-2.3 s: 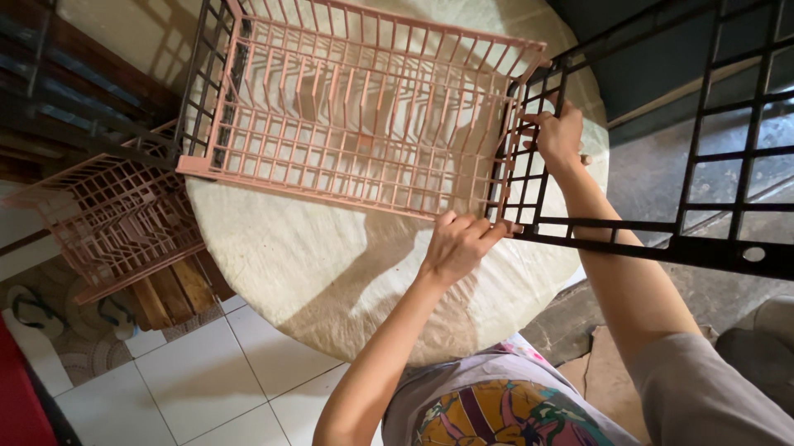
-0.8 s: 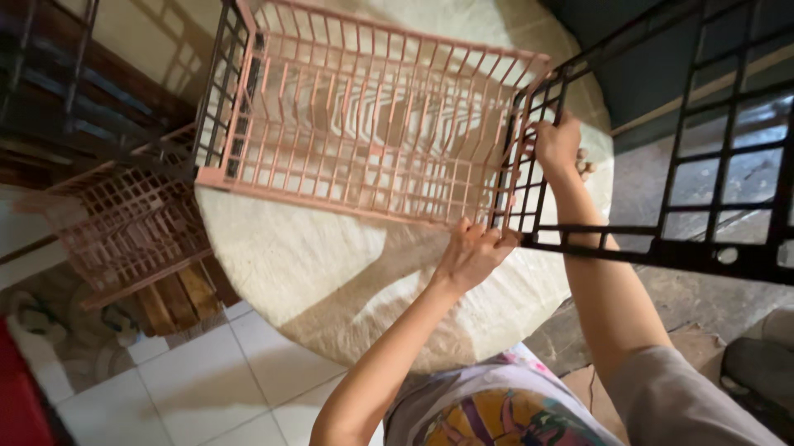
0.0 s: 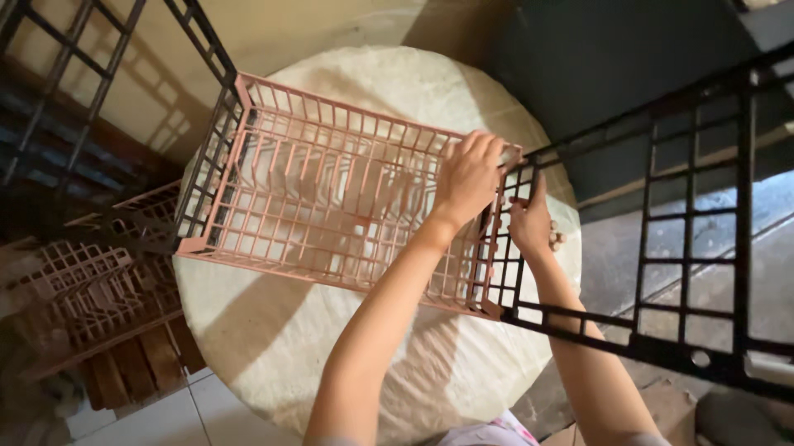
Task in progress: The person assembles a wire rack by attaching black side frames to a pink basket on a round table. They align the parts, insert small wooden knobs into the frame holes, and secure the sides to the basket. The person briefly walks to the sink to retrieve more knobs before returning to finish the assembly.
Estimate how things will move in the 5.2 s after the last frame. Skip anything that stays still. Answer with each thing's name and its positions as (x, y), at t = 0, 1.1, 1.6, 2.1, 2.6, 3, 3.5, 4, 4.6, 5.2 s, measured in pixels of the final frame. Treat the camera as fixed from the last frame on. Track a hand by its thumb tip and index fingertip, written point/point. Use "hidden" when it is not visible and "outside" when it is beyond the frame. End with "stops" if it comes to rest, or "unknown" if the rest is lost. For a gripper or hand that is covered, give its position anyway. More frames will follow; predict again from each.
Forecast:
pink wire basket: (347, 198) (356, 200) (359, 201) (361, 207) (360, 209) (360, 211) (355, 210) (351, 210) (358, 206) (381, 213)
black side frame: (658, 229) (666, 248) (663, 250) (674, 254) (677, 258) (676, 258) (674, 256) (676, 259) (660, 253) (632, 241)
black side frame: (99, 105) (99, 105) (99, 105) (99, 105) (99, 105) (99, 105) (99, 105) (99, 105) (99, 105) (80, 128)
left hand: (500, 166)/(500, 144) (518, 157)/(519, 154) (524, 156)/(523, 156) (524, 156)/(522, 158) (522, 155)/(518, 166) (520, 157)/(520, 161) (517, 154)/(521, 158) (520, 159)/(518, 164) (526, 144)/(522, 132) (559, 395)/(513, 358)
right hand: (522, 203)/(541, 167) (527, 209)/(542, 173) (535, 196)/(554, 167) (552, 165)/(551, 156) (551, 168)/(553, 160) (541, 166)/(552, 164) (537, 172)/(553, 157) (538, 182)/(560, 159) (536, 187)/(550, 158) (533, 155)/(548, 146)

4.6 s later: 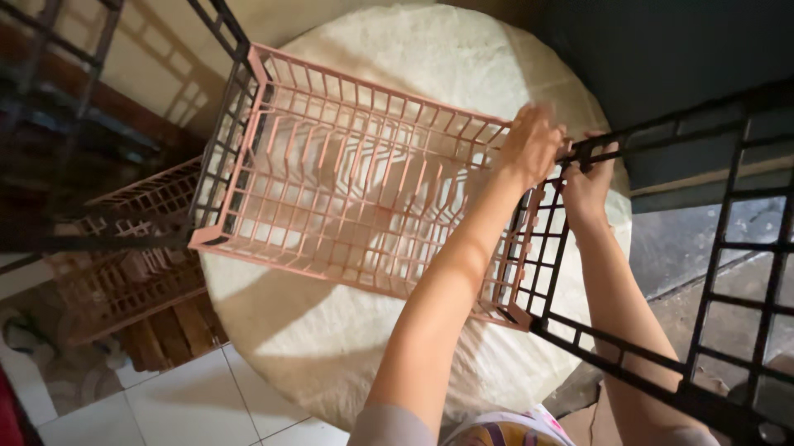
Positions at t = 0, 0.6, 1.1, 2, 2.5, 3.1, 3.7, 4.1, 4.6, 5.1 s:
pink wire basket: (372, 188) (398, 194) (469, 240) (572, 287) (603, 252) (672, 271) (506, 226) (502, 226) (473, 234) (473, 234)
black side frame: (707, 248) (681, 236) (689, 152) (591, 198) (537, 234) (520, 253) (542, 260) (548, 247) (528, 246) (544, 271)
black side frame: (93, 105) (72, 135) (264, 248) (326, 257) hidden hidden hidden hidden hidden hidden
small round wooden knob: hidden hidden hidden hidden hidden hidden (607, 166) (601, 189) (594, 215) (623, 215)
left hand: (561, 121)/(557, 107) (581, 398)/(532, 357) (549, 331)/(530, 313) (552, 336)/(548, 333) (556, 342)/(547, 330) (718, 354)/(720, 407) (641, 165)/(631, 167) (652, 169)/(639, 174) (632, 185)/(614, 183) (617, 254)/(591, 251)
right hand: (569, 168)/(587, 136) (567, 133)/(585, 122) (606, 154)/(608, 121) (631, 131)/(618, 115) (638, 147)/(610, 138) (609, 159)/(583, 158) (613, 155)/(599, 171) (617, 154)/(598, 158) (601, 220)/(593, 217) (627, 221)/(621, 218)

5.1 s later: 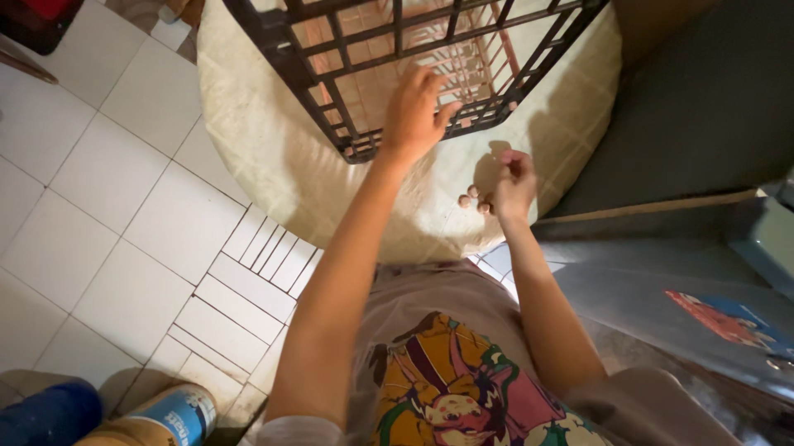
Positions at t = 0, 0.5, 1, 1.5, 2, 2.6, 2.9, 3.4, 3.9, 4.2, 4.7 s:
pink wire basket: (397, 50) (377, 39) (367, 2) outside outside outside outside outside stops
black side frame: (403, 50) (384, 43) (369, 68) (387, 51) (396, 58) (395, 70) (391, 69) (392, 72) (390, 68) stops
small round wooden knob: (507, 157) (503, 151) (499, 144) (494, 137) (487, 132) (493, 131) (493, 131) (493, 129) (504, 120) (494, 127) (507, 119)
left hand: (460, 105)/(446, 82) (504, 99)/(491, 94) (500, 112)/(498, 106) (501, 123)/(495, 119) (505, 119)/(500, 115) (507, 120)/(503, 114) (507, 120)/(503, 116) (508, 119)/(504, 114) (510, 116)/(509, 111) stops
right hand: (506, 166)/(504, 158) (503, 192)/(506, 181) (496, 193)/(500, 183) (494, 144)/(503, 134) (495, 130)/(487, 139) (492, 136)/(497, 132) (491, 140)/(494, 141) (500, 128)/(476, 133) (502, 128)/(516, 115) (500, 129)/(482, 132) (501, 127)/(507, 120)

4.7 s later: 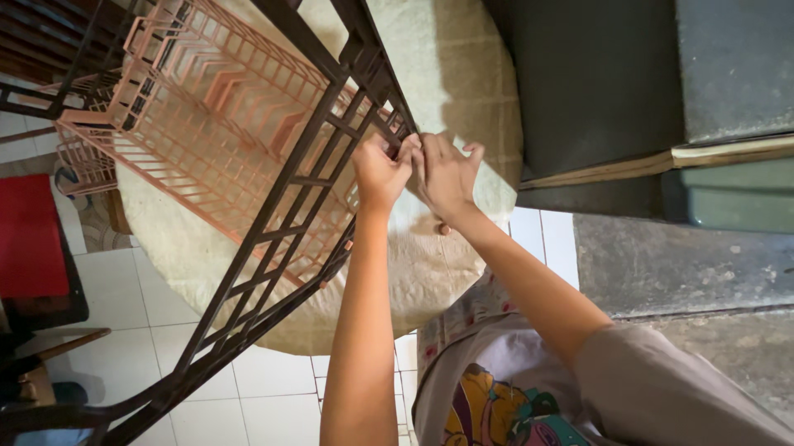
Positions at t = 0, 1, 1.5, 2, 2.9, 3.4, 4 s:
pink wire basket: (221, 121) (222, 119) (220, 120) (228, 122) (225, 124) (220, 134) (266, 158)
black side frame: (288, 186) (291, 188) (285, 182) (288, 187) (290, 177) (282, 187) (279, 205)
black side frame: (56, 50) (63, 56) (65, 61) (79, 77) hidden hidden hidden
small round wooden knob: (443, 229) (443, 229) (443, 229) (443, 229) hidden hidden (432, 265)
left hand: (413, 139)/(412, 135) (417, 137)/(411, 137) (416, 139)/(409, 141) (417, 137)/(410, 143) (421, 135)/(411, 141) (418, 138)/(409, 129) (357, 341)/(334, 332)
right hand: (417, 154)/(419, 141) (417, 140)/(417, 147) (425, 136)/(410, 146) (420, 142)/(421, 141) (424, 139)/(415, 151) (445, 239)/(445, 232) (432, 273)/(432, 266)

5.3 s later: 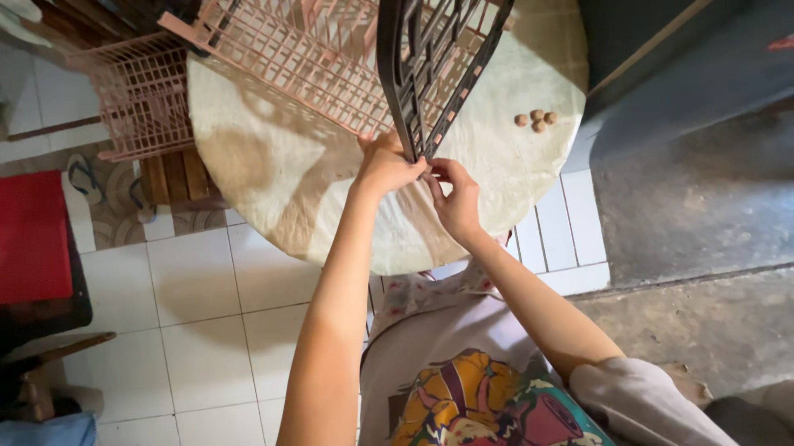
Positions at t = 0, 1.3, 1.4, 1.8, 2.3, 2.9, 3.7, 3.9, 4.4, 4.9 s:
black side frame: (428, 56) (440, 54) (438, 54) (442, 58) (440, 61) (440, 58) (447, 59) (445, 60) (441, 59) (448, 55)
small round wooden knob: (429, 171) (435, 153) stops
left hand: (424, 158)/(423, 148) (432, 152)/(426, 151) (432, 152)/(428, 153) (433, 153)/(425, 153) (433, 154)/(427, 154) (437, 155)/(426, 155) stops
right hand: (428, 171)/(434, 160) (433, 160)/(437, 162) (435, 145)/(432, 163) (433, 162)/(434, 159) (430, 167)/(434, 158) (442, 152)/(432, 166) (440, 156)/(434, 166) stops

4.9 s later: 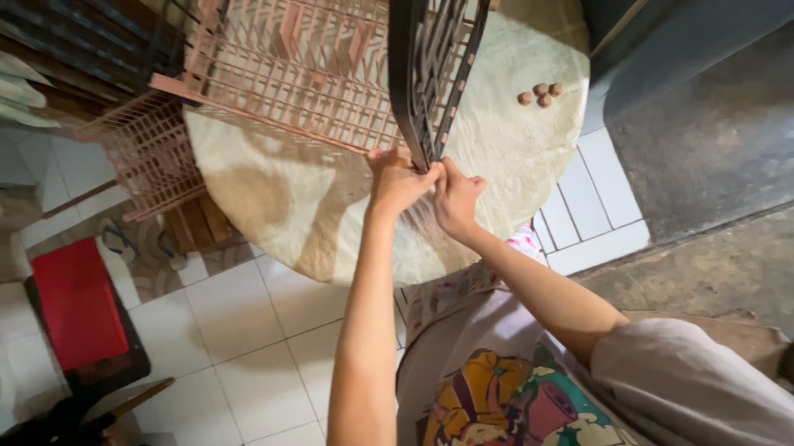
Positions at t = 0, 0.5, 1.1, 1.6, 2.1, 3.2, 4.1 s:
pink wire basket: (316, 68) (306, 63) (272, 94) (287, 76) (259, 78) (290, 81) (353, 78)
black side frame: (431, 68) outside outside (468, 14) outside outside hidden
black side frame: hidden outside outside outside outside (239, 125) (324, 102)
left hand: (441, 166)/(433, 165) (417, 179)/(390, 155) (121, 125)/(105, 132) (45, 55)/(48, 57) (89, 189)/(92, 215) (364, 199)/(352, 208) (412, 207)/(411, 198)
right hand: (439, 171)/(437, 181) (431, 181)/(443, 152) (357, 185)/(374, 144) (400, 130)/(405, 138) outside (418, 173)/(400, 146) (418, 215)/(430, 184)

